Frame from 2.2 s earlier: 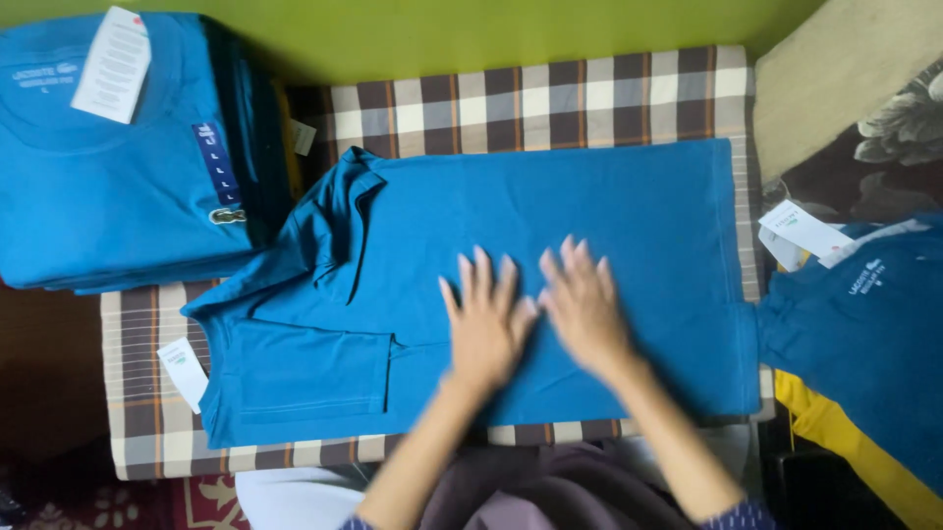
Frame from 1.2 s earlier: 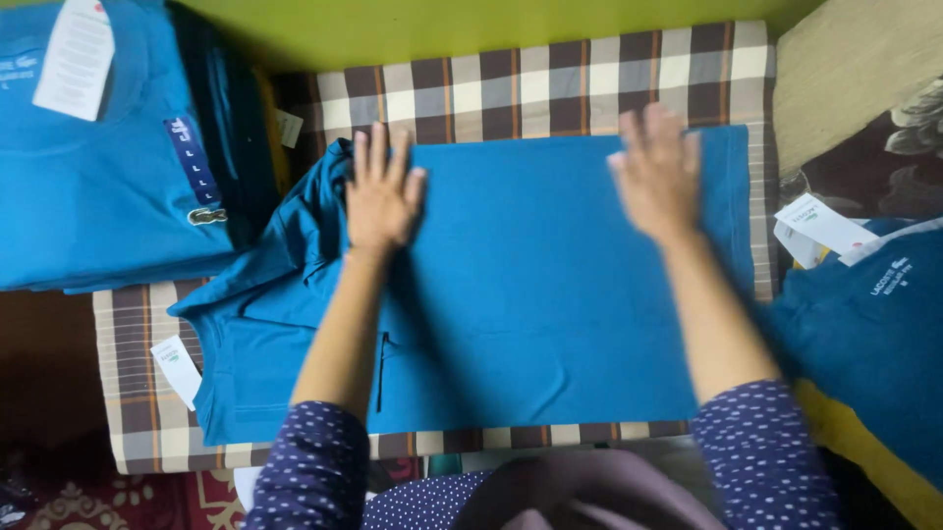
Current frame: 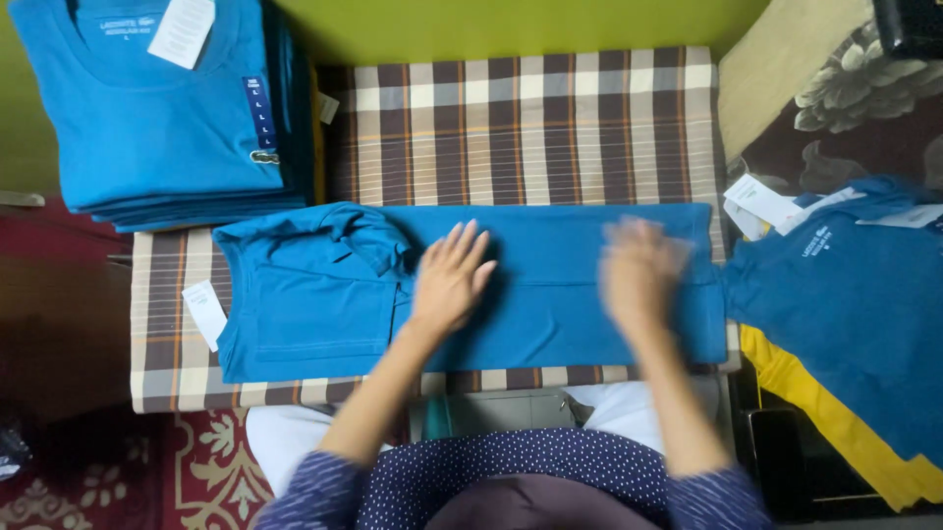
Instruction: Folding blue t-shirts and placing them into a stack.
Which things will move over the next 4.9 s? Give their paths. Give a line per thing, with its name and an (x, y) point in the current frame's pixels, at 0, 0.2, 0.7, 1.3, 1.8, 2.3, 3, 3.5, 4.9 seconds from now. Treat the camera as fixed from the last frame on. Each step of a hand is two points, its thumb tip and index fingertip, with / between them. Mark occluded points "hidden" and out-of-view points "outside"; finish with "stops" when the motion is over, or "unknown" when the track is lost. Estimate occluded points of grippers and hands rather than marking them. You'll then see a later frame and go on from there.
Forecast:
blue t-shirt: (471, 289) (474, 288) (478, 288) (477, 283) (479, 282) (475, 295) (488, 290) (473, 302) (461, 313)
left hand: (493, 264)/(487, 234) (505, 251)/(477, 210) (473, 309)/(467, 274) (272, 385)/(297, 345) (245, 362)/(254, 340) (240, 377)/(248, 346) (266, 230)/(261, 230) (310, 254)/(288, 227) (243, 255)/(269, 253)
right hand: (618, 248)/(610, 233) (507, 252)/(512, 214) (677, 268)/(712, 250) (708, 299)/(735, 304) (721, 292)/(736, 290) (680, 264)/(700, 253) (410, 273)/(402, 235) (419, 283)/(405, 249) (360, 243)/(365, 240)

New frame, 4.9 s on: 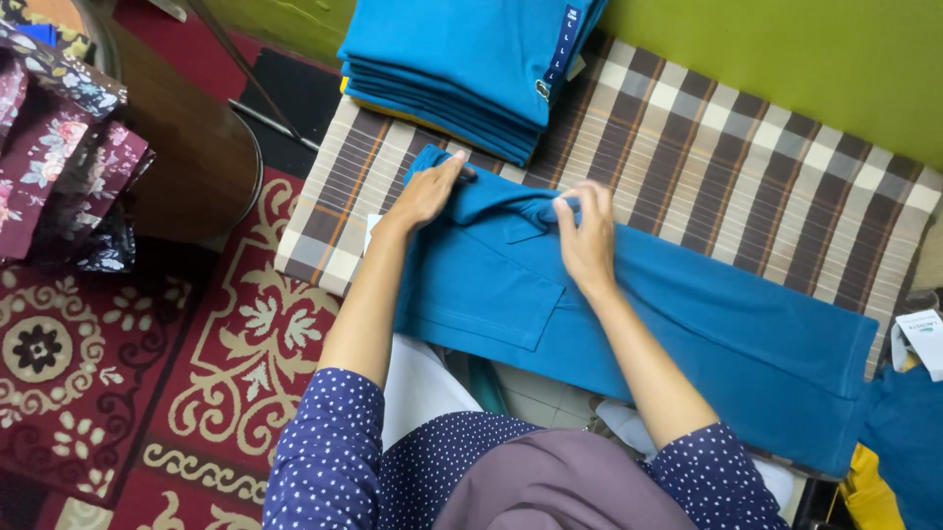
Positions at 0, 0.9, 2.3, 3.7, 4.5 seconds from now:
left hand: (469, 154)/(467, 163) (437, 150)/(428, 128) (443, 150)/(467, 177) (488, 153)/(462, 187) (443, 194)/(427, 197)
right hand: (558, 199)/(563, 199) (639, 273)/(649, 239) (570, 221)/(586, 221) (562, 224)/(564, 220) (557, 220)/(559, 224)

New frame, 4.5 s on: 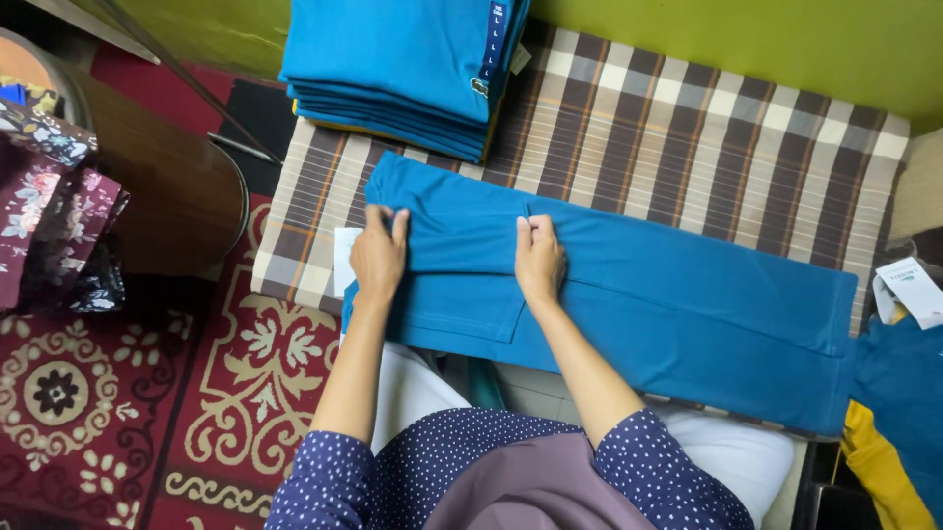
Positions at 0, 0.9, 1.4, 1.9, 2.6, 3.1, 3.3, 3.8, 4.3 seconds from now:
left hand: (406, 214)/(392, 218) (398, 202)/(389, 220) (405, 235)/(388, 206) (402, 216)/(399, 217) (406, 198)/(366, 186) (390, 153)/(375, 136) (468, 222)/(455, 185) (442, 201)/(413, 169) (680, 302)/(675, 259)
right hand: (522, 222)/(526, 225) (510, 218)/(526, 222) (630, 299)/(645, 273) (785, 364)/(784, 330) (823, 346)/(808, 317) (568, 218)/(566, 192) (468, 240)/(468, 202) (690, 276)/(712, 241) (686, 303)/(701, 270)

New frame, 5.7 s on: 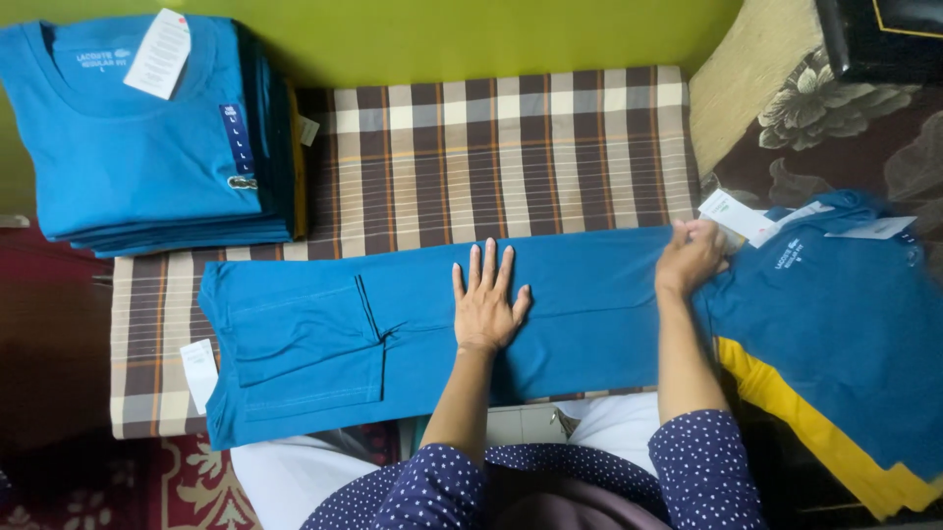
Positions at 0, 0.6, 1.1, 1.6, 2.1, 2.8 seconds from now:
blue t-shirt: (454, 327) (456, 325) (476, 309) (477, 305) (472, 312) (466, 315)
left hand: (527, 288)/(511, 247) (518, 285)/(505, 245) (517, 308)/(516, 270) (268, 335)/(240, 351) (347, 325)/(323, 296) (431, 283)/(396, 246)
right hand: (678, 220)/(688, 229) (625, 250)/(653, 221) (525, 270)/(535, 241) stops

